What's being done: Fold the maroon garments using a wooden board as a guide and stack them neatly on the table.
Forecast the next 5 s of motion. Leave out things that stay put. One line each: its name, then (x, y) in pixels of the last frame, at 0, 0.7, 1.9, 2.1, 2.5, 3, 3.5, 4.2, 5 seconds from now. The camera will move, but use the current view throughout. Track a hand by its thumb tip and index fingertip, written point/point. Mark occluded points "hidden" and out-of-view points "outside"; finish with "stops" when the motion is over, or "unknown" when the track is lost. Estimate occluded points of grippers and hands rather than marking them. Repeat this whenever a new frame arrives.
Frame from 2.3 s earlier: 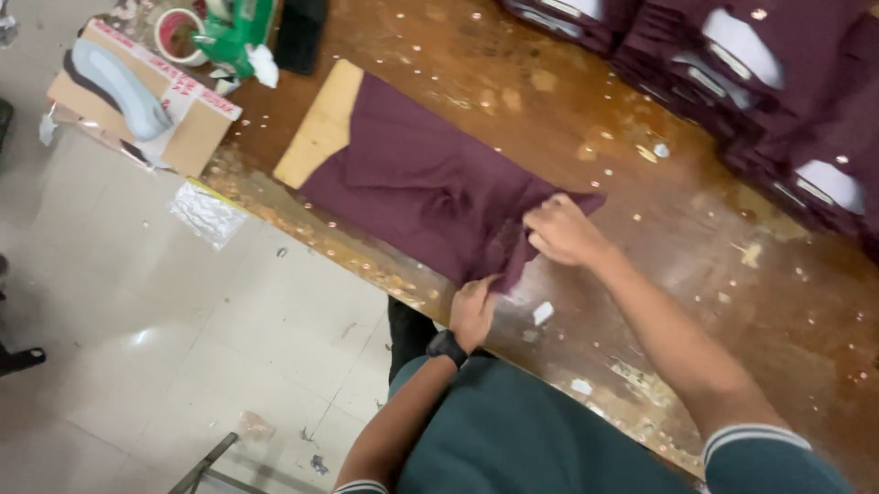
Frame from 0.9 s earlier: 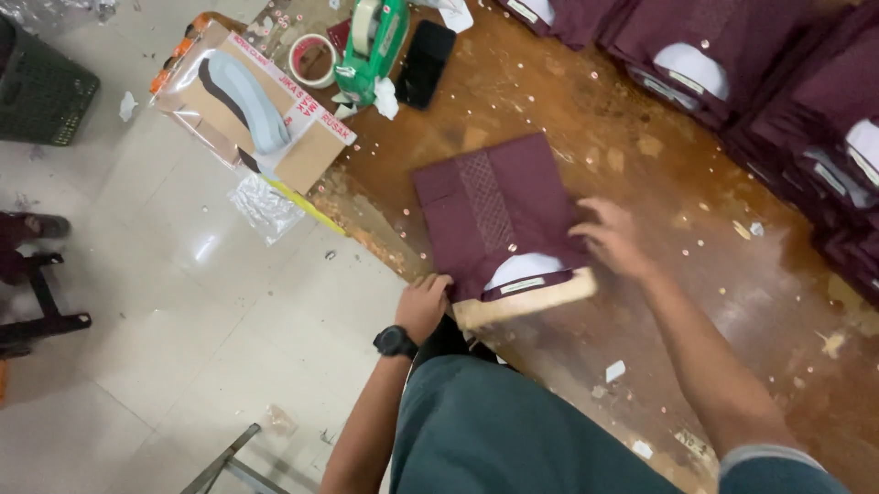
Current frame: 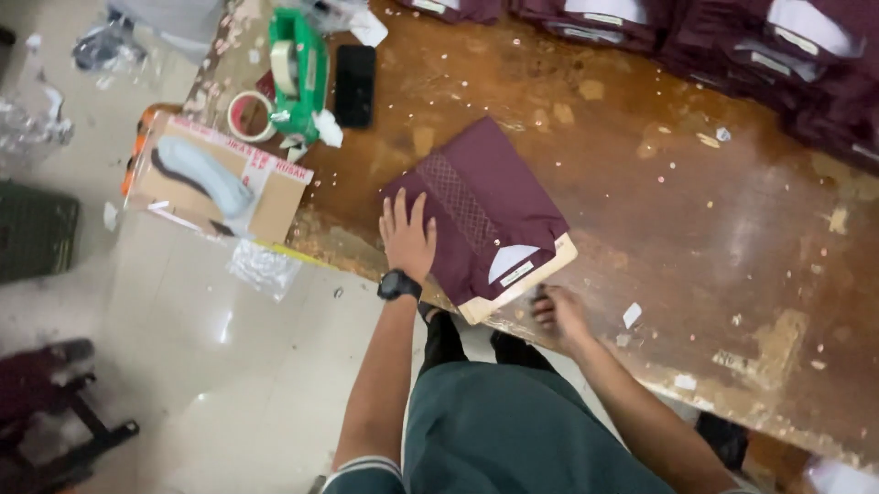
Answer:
maroon shirt: (477, 213) (469, 203) (543, 169) (583, 63) outside outside stops
wooden folding board: (501, 247) (658, 307) (700, 160) stops
left hand: (431, 218)/(421, 193) (432, 231)/(425, 208) (491, 174)/(487, 153) (534, 56)/(537, 32) outside (518, 57)/(516, 29) (454, 349)/(449, 330) outside outside
right hand: (551, 281)/(541, 287) (678, 374)/(678, 370) (586, 190)/(584, 166) (623, 102)/(616, 77) outside (575, 114)/(591, 80) (498, 314)/(487, 303) outside outside

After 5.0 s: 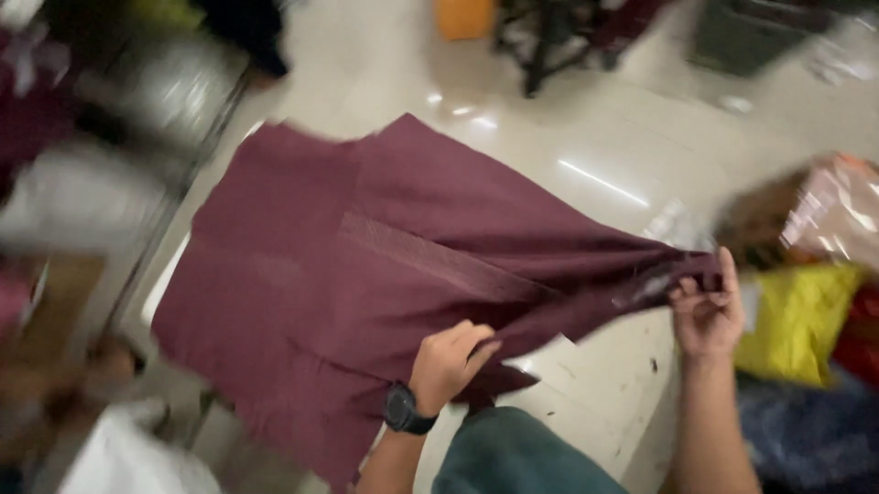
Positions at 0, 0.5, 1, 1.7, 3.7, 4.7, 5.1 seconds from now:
maroon shirt: (460, 254) outside outside outside outside stops
left hand: (500, 345)/(493, 337) outside outside outside outside outside outside
right hand: (701, 301)/(718, 262) outside outside outside outside outside outside

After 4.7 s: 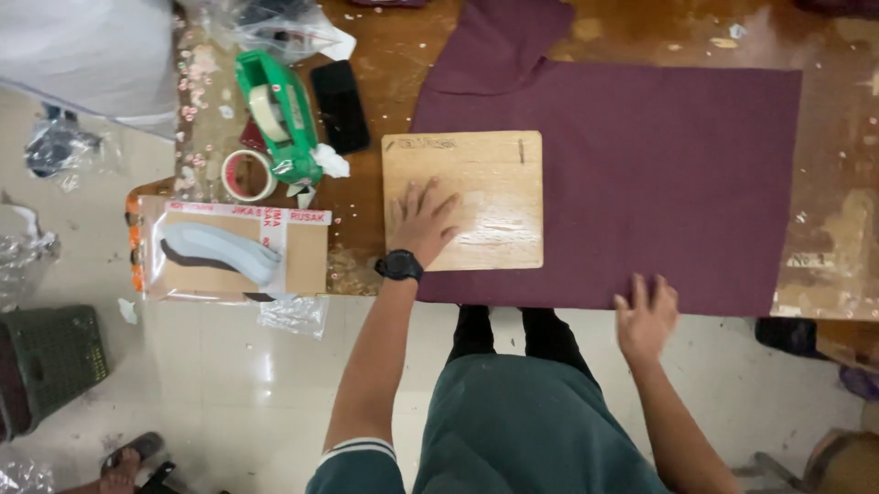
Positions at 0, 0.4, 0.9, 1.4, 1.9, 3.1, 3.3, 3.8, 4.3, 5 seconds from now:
maroon shirt: (597, 185) (597, 185) (597, 185) (599, 192) (614, 179) (620, 163) (620, 158) (601, 205) (593, 211) (593, 211)
left hand: (457, 229)/(457, 196) (457, 228)/(460, 194) (440, 286)/(436, 271) (441, 336)/(432, 321) (437, 197)/(421, 177) (475, 39)/(443, 23) (481, 37)/(459, 47) (457, 204)/(441, 193) (560, 214)/(556, 189) (637, 217)/(638, 205)
right hand: (619, 295)/(637, 273) (662, 324)/(690, 304) (680, 333)/(692, 323) (677, 318)/(663, 303) (804, 263)/(799, 261) (772, 78)/(788, 40) (765, 72)/(765, 58) (761, 240)/(769, 231) (730, 244)/(749, 223) (771, 248)/(775, 229)

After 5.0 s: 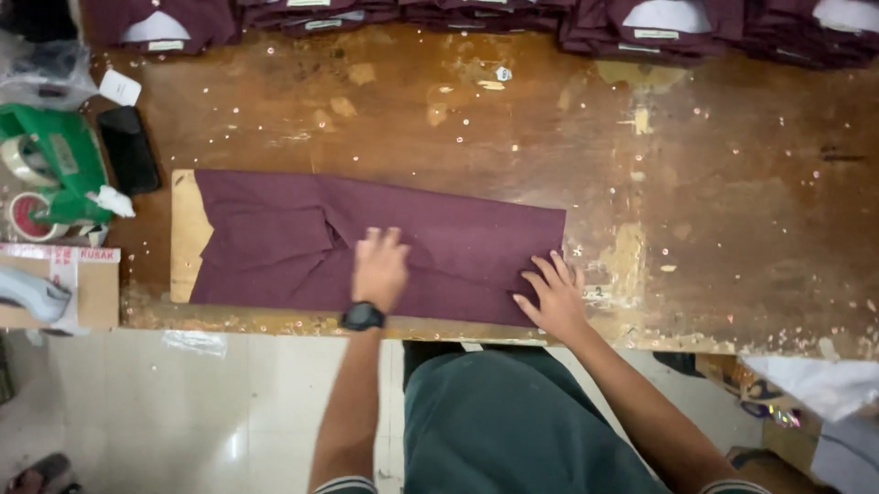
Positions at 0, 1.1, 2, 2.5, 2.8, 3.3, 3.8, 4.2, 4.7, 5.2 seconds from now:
maroon shirt: (385, 247) (335, 243) (278, 252) (278, 248) (228, 244) (296, 246) (302, 237) (302, 241) (305, 241) (290, 247)
wooden folding board: (240, 237) (240, 237) (240, 237) (233, 242) (231, 266) (311, 268) (321, 264) (346, 268) (507, 221) (462, 154)
left hand: (406, 263)/(409, 251) (400, 302)/(401, 309) (217, 302)/(234, 299) (194, 299)/(201, 307) (188, 343)/(193, 345) (290, 339)/(286, 335) (297, 325)/(297, 326) (288, 322)/(296, 324) (288, 318)/(285, 320) (259, 305)/(257, 304)
right hand: (521, 294)/(525, 275) (472, 271)/(445, 264) (179, 255)/(193, 250) (232, 191)/(237, 171) (214, 193)/(218, 182) (364, 217)/(356, 208) (383, 224)/(387, 216) (389, 288)/(392, 291) (566, 275)/(569, 273) (313, 211)/(331, 192)

